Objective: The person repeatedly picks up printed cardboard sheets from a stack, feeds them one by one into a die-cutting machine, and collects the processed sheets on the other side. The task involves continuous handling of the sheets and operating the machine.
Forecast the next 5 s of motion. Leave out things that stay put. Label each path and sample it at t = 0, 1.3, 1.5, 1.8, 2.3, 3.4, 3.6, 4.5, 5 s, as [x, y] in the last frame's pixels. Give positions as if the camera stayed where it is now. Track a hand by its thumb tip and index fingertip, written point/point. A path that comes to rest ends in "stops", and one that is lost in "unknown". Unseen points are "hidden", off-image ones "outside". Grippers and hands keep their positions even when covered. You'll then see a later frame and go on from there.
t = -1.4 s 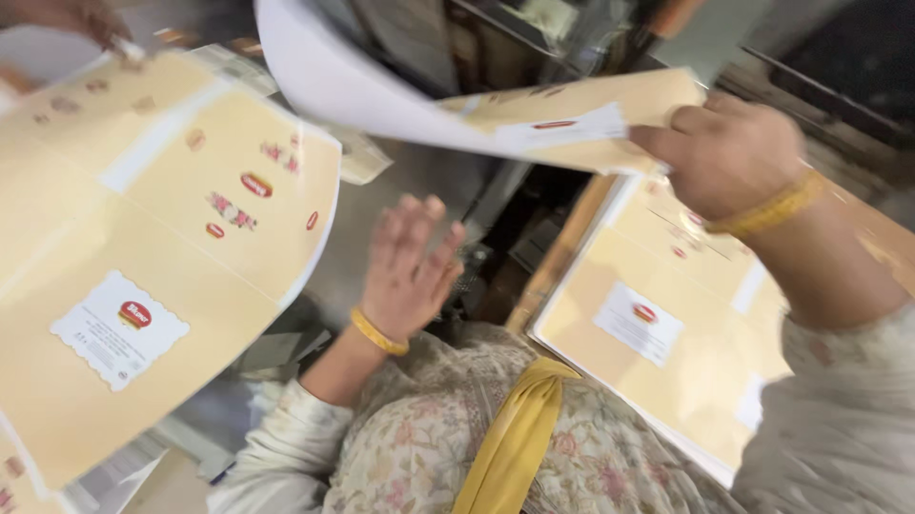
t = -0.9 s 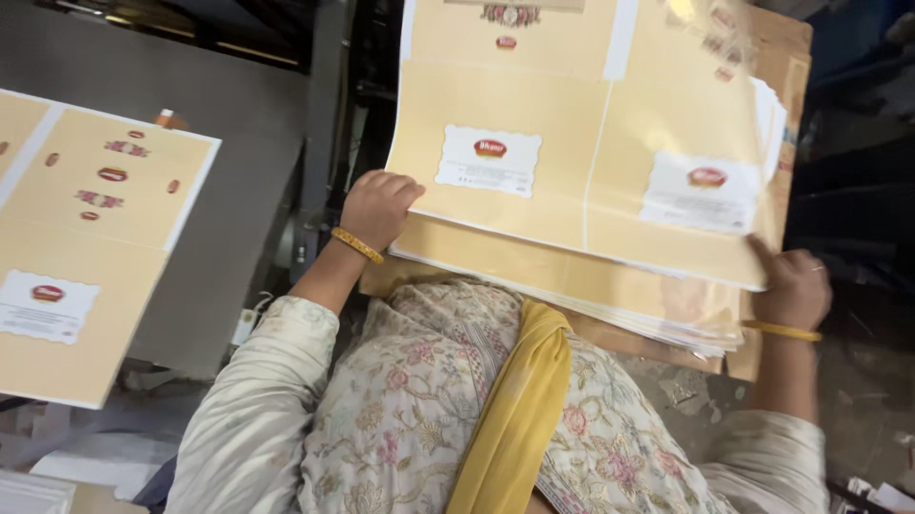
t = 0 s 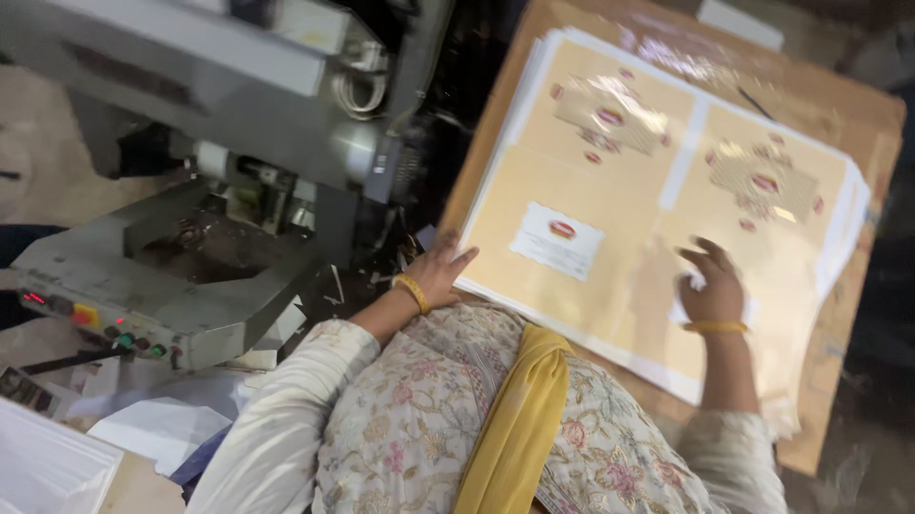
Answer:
printed cream cardboard sheet: hidden outside [321, 57] [685, 165] [691, 224] [677, 241] [689, 245] [679, 260] [669, 246]
left hand: [458, 297]/[468, 248] [307, 244]/[287, 206] [300, 168]/[243, 124] [445, 211]/[456, 202] [479, 264]/[493, 248] [454, 317]/[473, 282] [453, 316]/[473, 282] [464, 327]/[481, 293] [465, 315]/[476, 286]
right hand: [686, 277]/[680, 254] [376, 22]/[376, 9] [660, 107]/[604, 69] [895, 329]/[880, 285] [769, 406]/[781, 381] [774, 438]/[775, 441] [811, 368]/[831, 357] [815, 328]/[837, 328] [800, 302]/[839, 296]

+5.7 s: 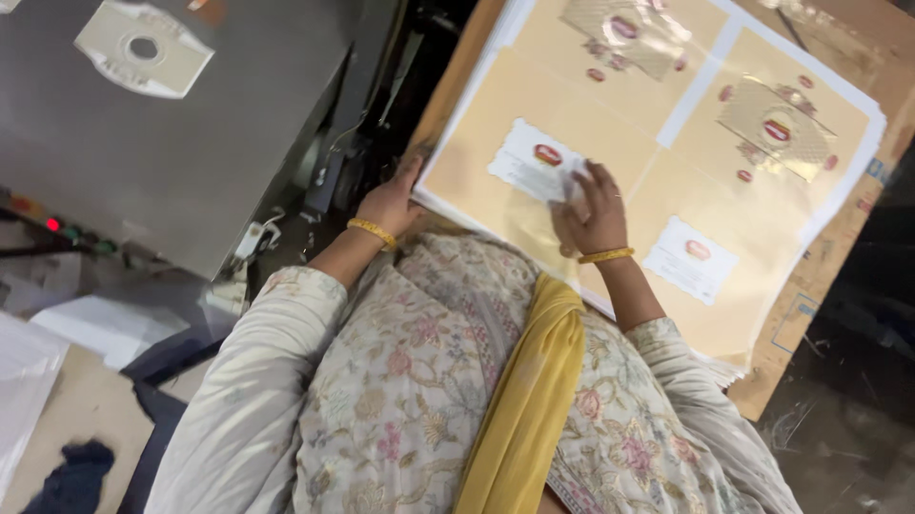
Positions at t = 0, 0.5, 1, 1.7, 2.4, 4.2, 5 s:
left hand: [423, 214]/[415, 160] [340, 274]/[342, 269] [300, 335]/[307, 304] [310, 318]/[316, 303] [318, 315]/[326, 308] [334, 316]/[330, 314] [280, 300]/[281, 298]
right hand: [568, 208]/[579, 176] [491, 188]/[466, 177] [470, 203]/[457, 187] [465, 209]/[463, 194] [457, 214]/[455, 197] unknown

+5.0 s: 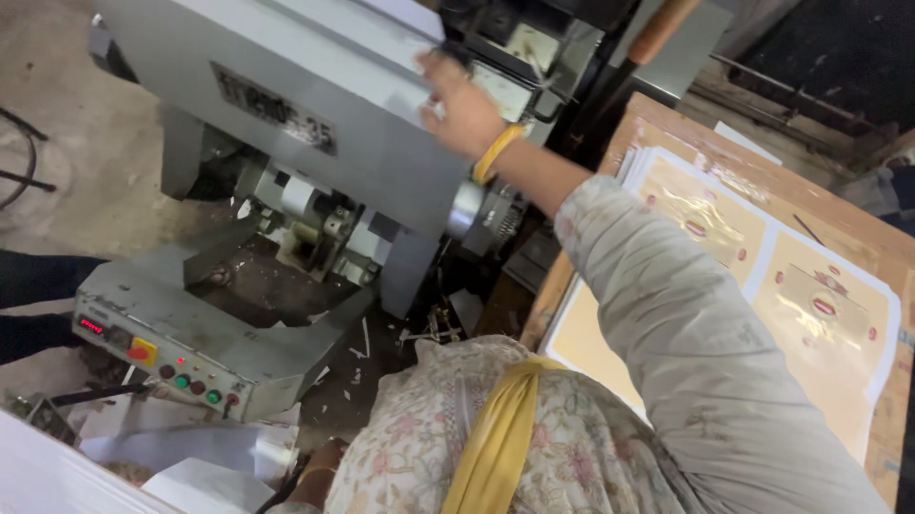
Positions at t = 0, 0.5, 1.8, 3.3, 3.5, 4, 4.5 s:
printed cream cardboard sheet: [400, 14] [387, 16] [807, 302] [797, 243] stops
printed cream cardboard sheet: outside outside outside [491, 57] [448, 78] [614, 172] [802, 265]
left hand: [353, 450]/[349, 446] [366, 447]/[363, 442] [585, 330]/[593, 322] [442, 419]/[439, 412] [441, 391]/[439, 381] [622, 266]/[638, 232] [613, 303]/[619, 297]
right hand: [423, 112]/[416, 57] [416, 46]/[435, 14] [871, 484]/[858, 461] [493, 60]/[508, 50] [485, 96]/[495, 83] [824, 232]/[799, 202] [895, 447]/[883, 428]

